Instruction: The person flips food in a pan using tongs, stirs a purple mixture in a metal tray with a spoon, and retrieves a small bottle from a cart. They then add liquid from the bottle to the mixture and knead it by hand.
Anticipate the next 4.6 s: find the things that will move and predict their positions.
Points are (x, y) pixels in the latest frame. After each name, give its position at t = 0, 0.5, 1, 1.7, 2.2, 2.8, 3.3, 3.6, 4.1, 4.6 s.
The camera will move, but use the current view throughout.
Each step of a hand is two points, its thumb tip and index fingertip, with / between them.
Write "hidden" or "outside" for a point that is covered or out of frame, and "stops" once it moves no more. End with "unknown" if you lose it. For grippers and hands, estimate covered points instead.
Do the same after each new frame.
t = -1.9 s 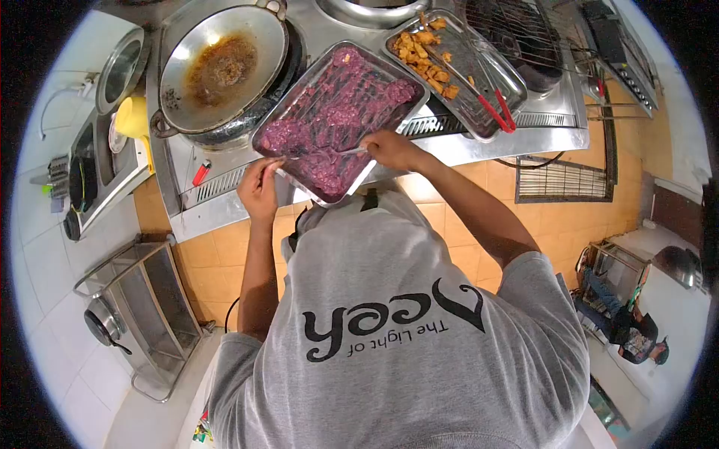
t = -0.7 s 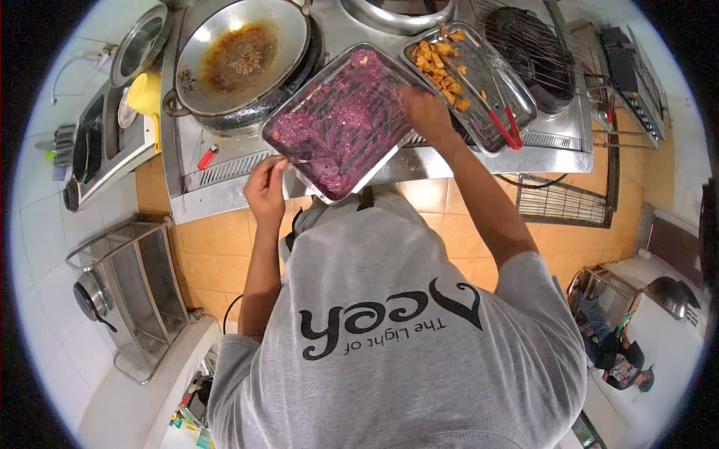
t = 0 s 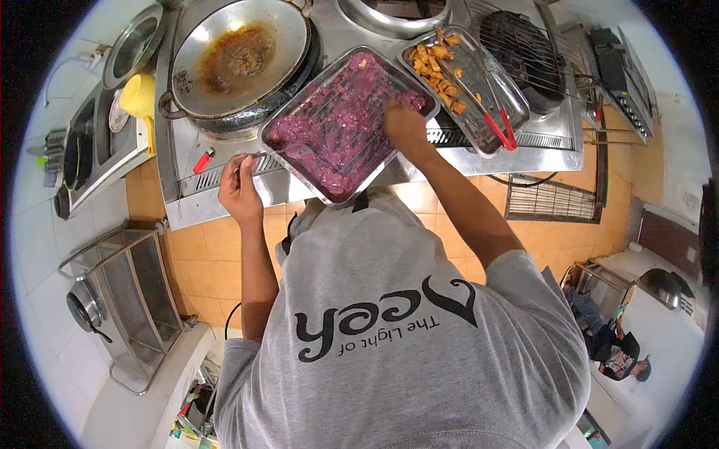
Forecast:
metal tray of purple mixture: (348, 121) (348, 121) (348, 121) (348, 121) (348, 121) (351, 124) (347, 124) (348, 125) (339, 143) (296, 173)
metal spoon: (279, 153) (276, 157) (274, 168) (266, 169) (257, 160) (285, 131) (310, 163) (313, 166) (282, 177) (229, 195)
metal spoon: (382, 103) (373, 97) (352, 102) (341, 120) (341, 151) (369, 154) (381, 99) (361, 67) (370, 92) (343, 132)
left hand: (245, 162)/(246, 156) (245, 167)/(244, 160) (242, 174)/(242, 168) (236, 177)/(237, 172) (224, 173)/(225, 168) (270, 127)/(272, 122) (290, 170)/(294, 168) (289, 179)/(287, 175) (255, 189)/(254, 188) (202, 201)/(203, 201)
right hand: (388, 113)/(388, 108) (383, 108)/(385, 104) (368, 112)/(367, 106) (368, 131)/(356, 120) (375, 155)/(358, 145) (400, 163)/(386, 152) (416, 102)/(408, 99) (387, 62)/(383, 65) (400, 90)/(393, 92) (368, 148)/(366, 143)

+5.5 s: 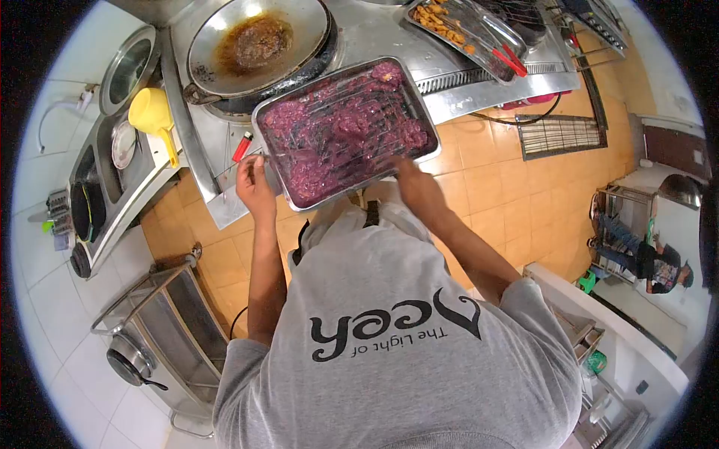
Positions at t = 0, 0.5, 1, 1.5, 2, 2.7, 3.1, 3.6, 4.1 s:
metal spoon: (285, 154) (290, 158) (296, 159) (289, 161) (283, 159) (279, 157) (284, 157) (295, 166) (299, 167)
metal spoon: (390, 157) (419, 147) (405, 144) (368, 177) (345, 169) (342, 175) (339, 175) (346, 151) (346, 151)
left hand: (256, 159)/(258, 159) (263, 164)/(265, 163) (269, 166)/(270, 170) (264, 176)/(264, 177) (258, 178)/(257, 178) (256, 172)/(255, 172) (260, 173)/(254, 174) (286, 182)/(274, 185) (280, 226)/(275, 229)
right hand: (402, 177)/(401, 165) (429, 175)/(428, 156) (418, 171)/(410, 150) (394, 205)/(383, 177) (373, 191)/(362, 167) (373, 191)/(360, 170) (357, 194)/(355, 164) (506, 65)/(510, 51) (523, 74)/(530, 70)

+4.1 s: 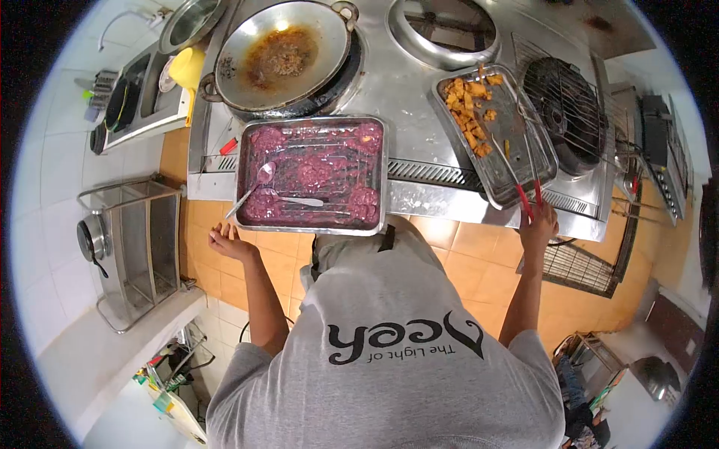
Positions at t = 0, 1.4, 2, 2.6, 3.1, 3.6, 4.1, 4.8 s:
red-handled metal tongs: (517, 166) (296, 69) (296, 51) (285, 48) (315, 50) (291, 51) (290, 54) (280, 53)
browned fried patty: (288, 63) (288, 63) (278, 60) (277, 54) (267, 57) stops
left hand: (212, 231)/(213, 228) (252, 270)/(258, 273) (248, 267)/(252, 270) (257, 269)/(260, 272) (263, 250)/(264, 249) (271, 242)/(270, 240) (273, 242)/(272, 241) (265, 255)/(266, 255)
right hand: (525, 206)/(536, 205) (321, 71)/(330, 92) (318, 47)/(322, 60) (307, 56)/(325, 67) (347, 58)/(359, 70) (317, 48)/(329, 61) (317, 53)/(330, 62) (308, 53)/(324, 68)

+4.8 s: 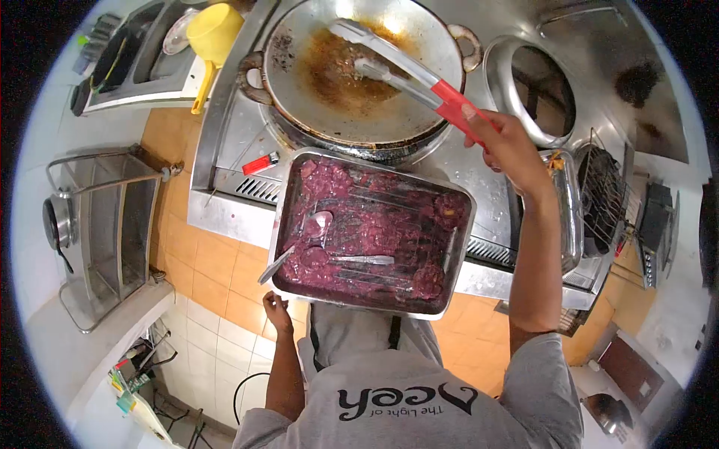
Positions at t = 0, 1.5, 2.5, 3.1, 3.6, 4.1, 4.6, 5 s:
red-handled metal tongs: (416, 82) (439, 92) (393, 81) (369, 111) (372, 102) (433, 86) (398, 85) (365, 77)
browned fried patty: (353, 62) (362, 76) (323, 60) (313, 68) (321, 54) (360, 76) (332, 59) (318, 66)
left hand: (275, 294)/(274, 293) (281, 309)/(282, 309) (270, 310)/(272, 309) (277, 300)/(277, 299) (275, 295)/(275, 294) (267, 287)/(267, 287) (265, 294)/(265, 293) (266, 288)/(267, 287)
right hand: (467, 112)/(467, 136) (488, 115)/(482, 136) (444, 111)/(433, 119) (395, 150)/(406, 132) (402, 146)/(413, 140) (461, 141)/(461, 150) (437, 121)/(431, 135) (415, 111)/(404, 125)

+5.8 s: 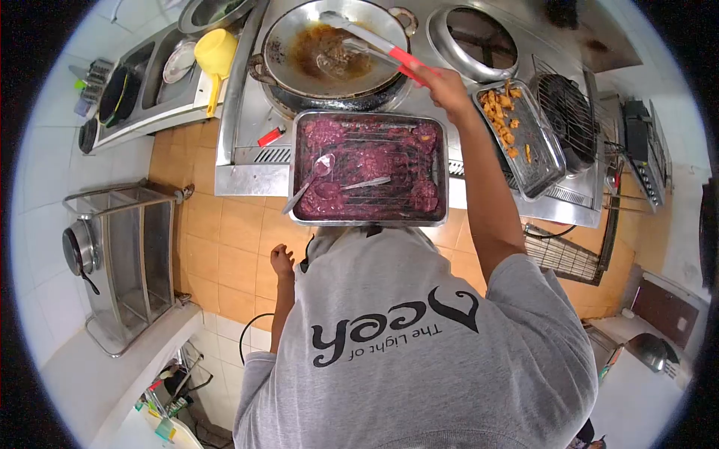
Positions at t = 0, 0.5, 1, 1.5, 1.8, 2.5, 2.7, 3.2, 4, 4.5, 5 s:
red-handled metal tongs: (380, 49) (509, 145) (537, 182) (538, 167) (530, 157) stops
small yellow-labelled bottle: hidden hidden hidden hidden hidden hidden hidden hidden (143, 415) (165, 415) (177, 368)
small white bottle cap: hidden hidden hidden hidden hidden hidden hidden hidden (141, 416) (157, 412) (166, 357)
left hand: (282, 244)/(282, 245) (276, 245)/(275, 246) (329, 256)/(329, 256) (271, 323)/(285, 285) (233, 343)/(245, 313) (209, 409)/(204, 396) (200, 406)/(200, 398) (146, 410)/(147, 411) (141, 417)/(140, 415) (156, 414)/(154, 406) (163, 359)/(168, 349)
right hand: (413, 66)/(415, 83) (523, 194)/(528, 186) (543, 216)/(558, 207) (545, 197)/(562, 181) (484, 227)/(504, 209) (200, 350)/(200, 350) (171, 348)/(171, 347) (168, 390)/(168, 390) (164, 408)/(161, 404) (168, 421)/(167, 414) (176, 378)/(172, 364)

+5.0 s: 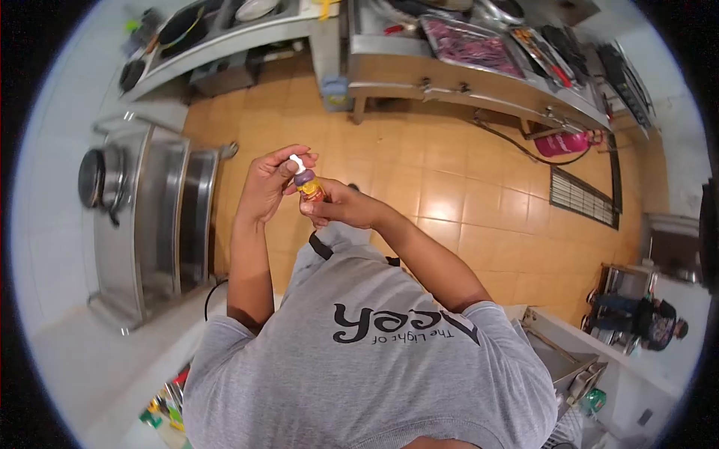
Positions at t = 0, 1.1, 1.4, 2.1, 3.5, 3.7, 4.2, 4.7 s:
small yellow-labelled bottle: (309, 187) (501, 48) (507, 53) (487, 39) (459, 22) (458, 15) (465, 10) (456, 14)
small white bottle cap: (297, 163) (491, 40) (499, 45) (479, 48) (473, 77) (474, 78) (471, 72) (467, 66)
left hand: (294, 157)/(305, 148) (493, 42)/(491, 37) (501, 42)/(492, 42) (479, 41)/(477, 55) (471, 70)/(473, 83) (473, 71)/(472, 85) (469, 64)/(470, 79) (465, 58)/(466, 74)
right hand: (302, 208)/(290, 195) (507, 55)/(490, 48) (510, 61)/(496, 51) (490, 43)/(484, 36) (459, 24)/(455, 20) (460, 13)/(456, 17) (470, 6)/(464, 13) (457, 15)/(457, 11)

